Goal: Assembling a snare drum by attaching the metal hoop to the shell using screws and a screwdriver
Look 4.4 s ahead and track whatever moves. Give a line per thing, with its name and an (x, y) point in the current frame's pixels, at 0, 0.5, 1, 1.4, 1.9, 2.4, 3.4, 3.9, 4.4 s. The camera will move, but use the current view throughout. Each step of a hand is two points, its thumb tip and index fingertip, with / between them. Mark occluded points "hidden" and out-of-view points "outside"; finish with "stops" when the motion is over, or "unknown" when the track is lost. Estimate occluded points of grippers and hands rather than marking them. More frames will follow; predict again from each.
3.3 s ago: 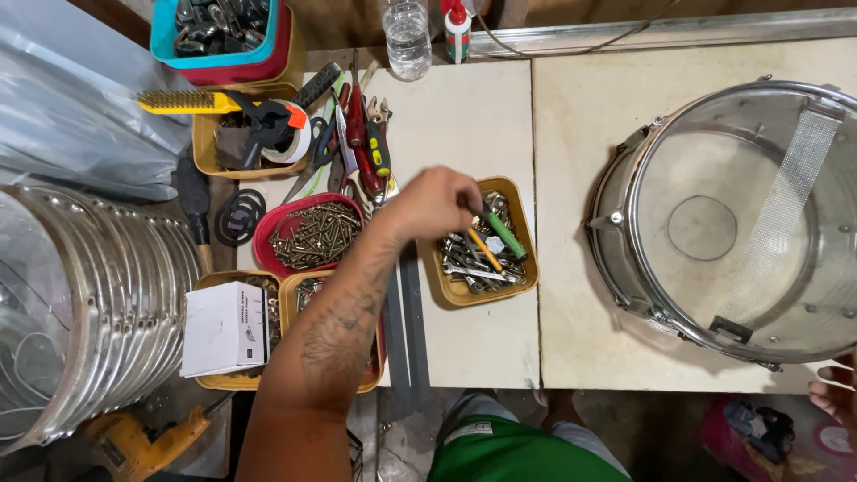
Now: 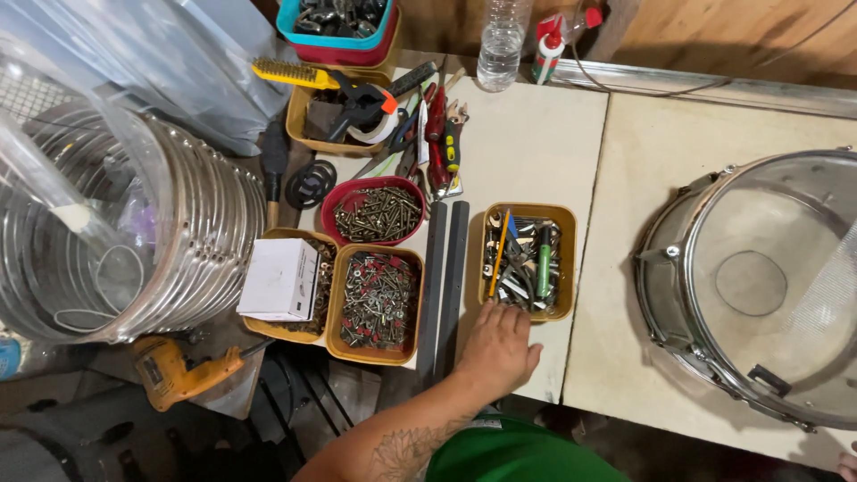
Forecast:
bunch of pencil, green cutter and wrench: (524, 261) (528, 250) (522, 251) (484, 229) (451, 219) (450, 208) (527, 268) stops
left hand: (545, 347)/(526, 313) (550, 290)/(518, 247) (539, 291)/(521, 238) (503, 267)/(491, 245) (474, 245)/(467, 230) (480, 231)/(471, 207) (491, 290)/(494, 294) (479, 282)/(501, 269) (490, 266)/(495, 256)

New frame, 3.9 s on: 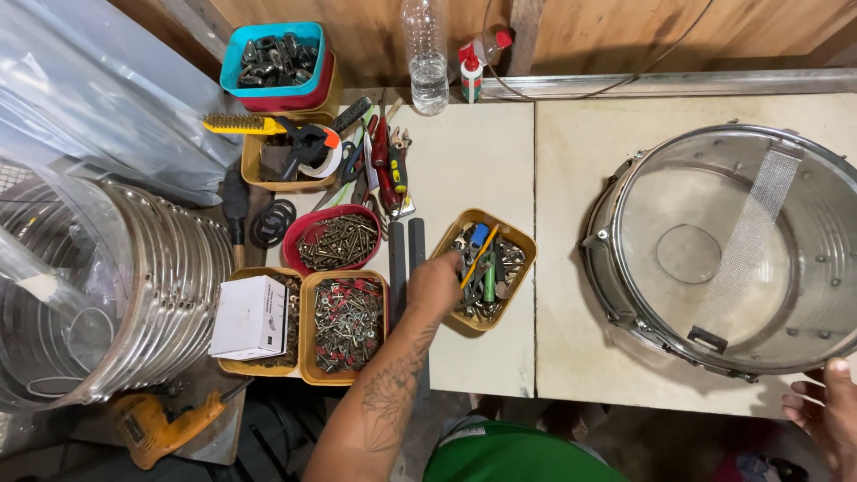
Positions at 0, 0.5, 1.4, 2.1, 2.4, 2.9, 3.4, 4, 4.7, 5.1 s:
yellow tub of mixed metal parts: (481, 269) (481, 269) (481, 269) (473, 256) (485, 210) (495, 166) stops
metal T-shaped drum key: hidden hidden hidden hidden hidden hidden hidden (561, 248) (556, 285) (542, 287)
left hand: (441, 285)/(461, 270) (451, 269)/(454, 259) (490, 308)/(475, 285) (486, 323)/(485, 313) (480, 276)/(492, 270) (458, 207)/(456, 207) (522, 254)/(511, 241) (562, 239)/(552, 232) (558, 279)/(546, 270) (548, 286)/(534, 271)
right hand: (843, 354)/(805, 366) (825, 351)/(798, 368) (804, 346)/(787, 354) (814, 344)/(794, 356) (812, 346)/(791, 362) (817, 349)/(797, 372) (814, 346)/(796, 354) (796, 340)/(785, 350) (802, 340)/(788, 352) (807, 343)/(791, 354)

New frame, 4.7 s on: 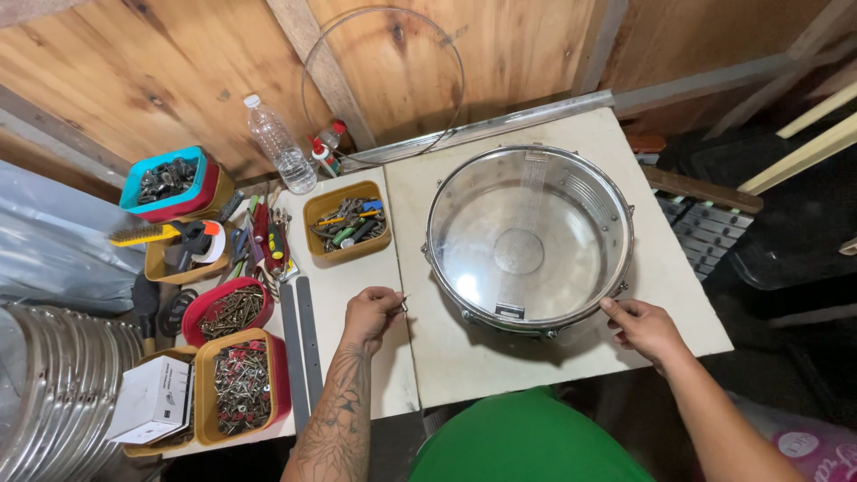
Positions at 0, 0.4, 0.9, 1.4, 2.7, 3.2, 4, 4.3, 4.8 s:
metal T-shaped drum key: (402, 303) (396, 309) (388, 324) (385, 313) stops
black and yellow screwdriver: (276, 241) (276, 241) (276, 241) (276, 241) (277, 251) (336, 324) (458, 423) (466, 417) (469, 411)
left hand: (401, 297)/(395, 293) (399, 306)/(392, 298) (380, 326)/(379, 321) (354, 309)/(353, 307) (282, 258)/(277, 254) (348, 347)/(321, 326) (459, 452)/(453, 448) (467, 445)/(461, 442) (468, 440)/(462, 433)
right hand: (601, 297)/(609, 313) (603, 299)/(609, 313) (609, 297)/(610, 318) (618, 301)/(616, 315) (618, 299)/(619, 321) (606, 295)/(626, 299) (566, 323)/(576, 306) (561, 338)/(564, 324) (565, 340)/(562, 324)

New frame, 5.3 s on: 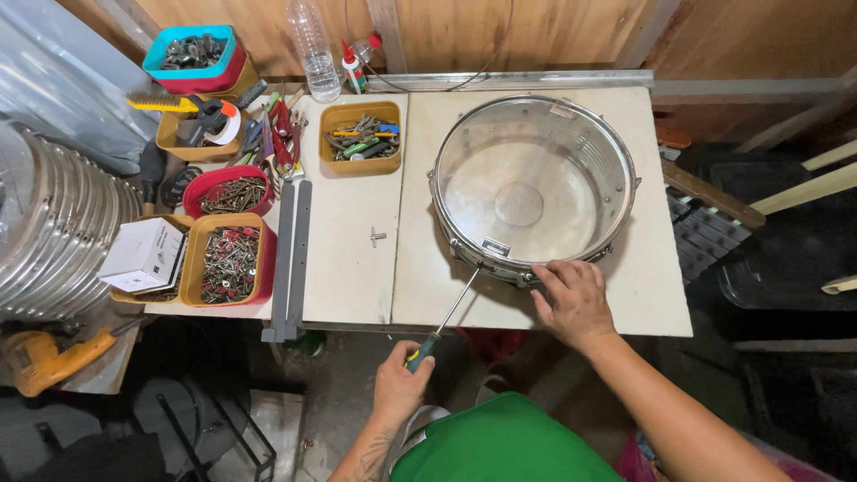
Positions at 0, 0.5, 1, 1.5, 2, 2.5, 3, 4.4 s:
chrome snare drum: (533, 189) (534, 187) (539, 182) (542, 179) (542, 179) (540, 179) (541, 178) (551, 199)
black and yellow screwdriver: (433, 339) (435, 340) (435, 328) (424, 322) (445, 333) (442, 332) (434, 323) (362, 297)
left hand: (428, 360)/(422, 354) (429, 364)/(421, 347) (437, 348)/(425, 331) (417, 328)/(421, 332) (450, 354)/(440, 340) (445, 358)/(434, 349) (432, 346)/(424, 335) (344, 315)/(349, 314)
right hand: (535, 291)/(535, 267) (529, 285)/(533, 267) (514, 271)/(525, 260) (558, 231)/(567, 219) (596, 245)/(593, 246) (515, 272)/(524, 284) (513, 260)/(524, 269) (572, 201)/(581, 218)

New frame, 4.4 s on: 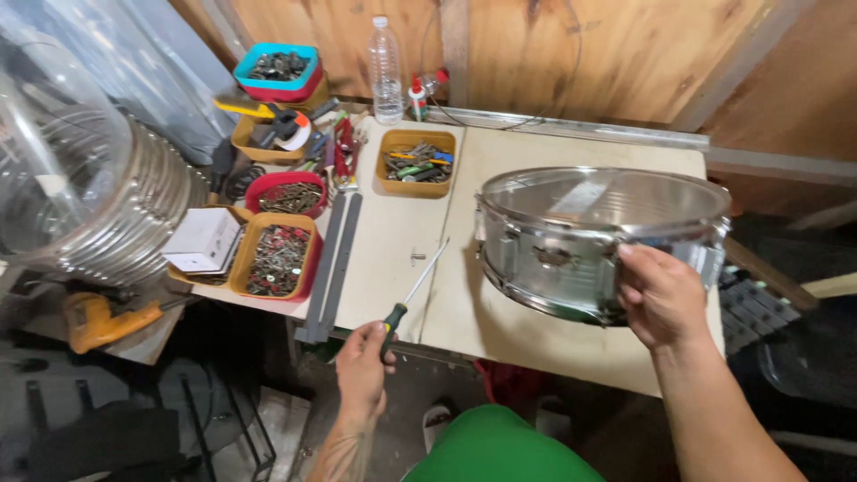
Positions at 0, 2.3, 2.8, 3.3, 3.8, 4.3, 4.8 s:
chrome snare drum: (600, 245) hidden (595, 247) (586, 256) (595, 264) (600, 258) (605, 246)
black and yellow screwdriver: (399, 312) (372, 202) stops
red-handled screwdriver: (345, 135) (349, 116) (331, 120) (470, 311) (487, 313) (491, 302) (434, 289)
left hand: (380, 327)/(384, 326) (364, 136)/(353, 127) (340, 134)/(335, 150) (483, 308)/(482, 315) (501, 308)/(495, 322) (510, 298)/(514, 304) (422, 322)/(432, 299)

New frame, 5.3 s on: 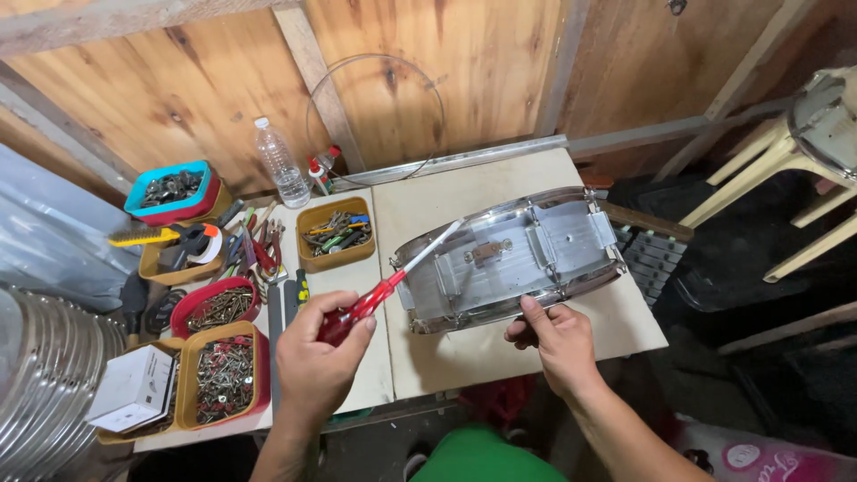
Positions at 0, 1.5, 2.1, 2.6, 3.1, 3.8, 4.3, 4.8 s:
chrome snare drum: (509, 261) (446, 256) (446, 256) (444, 257) (436, 257) (435, 251) (429, 248) (436, 242)
red-handled screwdriver: (380, 293) (326, 197) (295, 268) (302, 268) (298, 272) (294, 271) (295, 267) (302, 269)
left hand: (369, 320)/(357, 300) (327, 177)/(283, 143) (276, 250)/(237, 250) (285, 250)/(248, 254) (262, 243)/(279, 255) (229, 260)/(257, 282) (237, 255)/(264, 278) (239, 262)/(264, 280)
right hand: (523, 298)/(516, 325) (436, 286)/(446, 307) (440, 285)/(448, 305) (441, 286)/(448, 305) (445, 252)/(454, 254) (424, 249)/(431, 233) stops

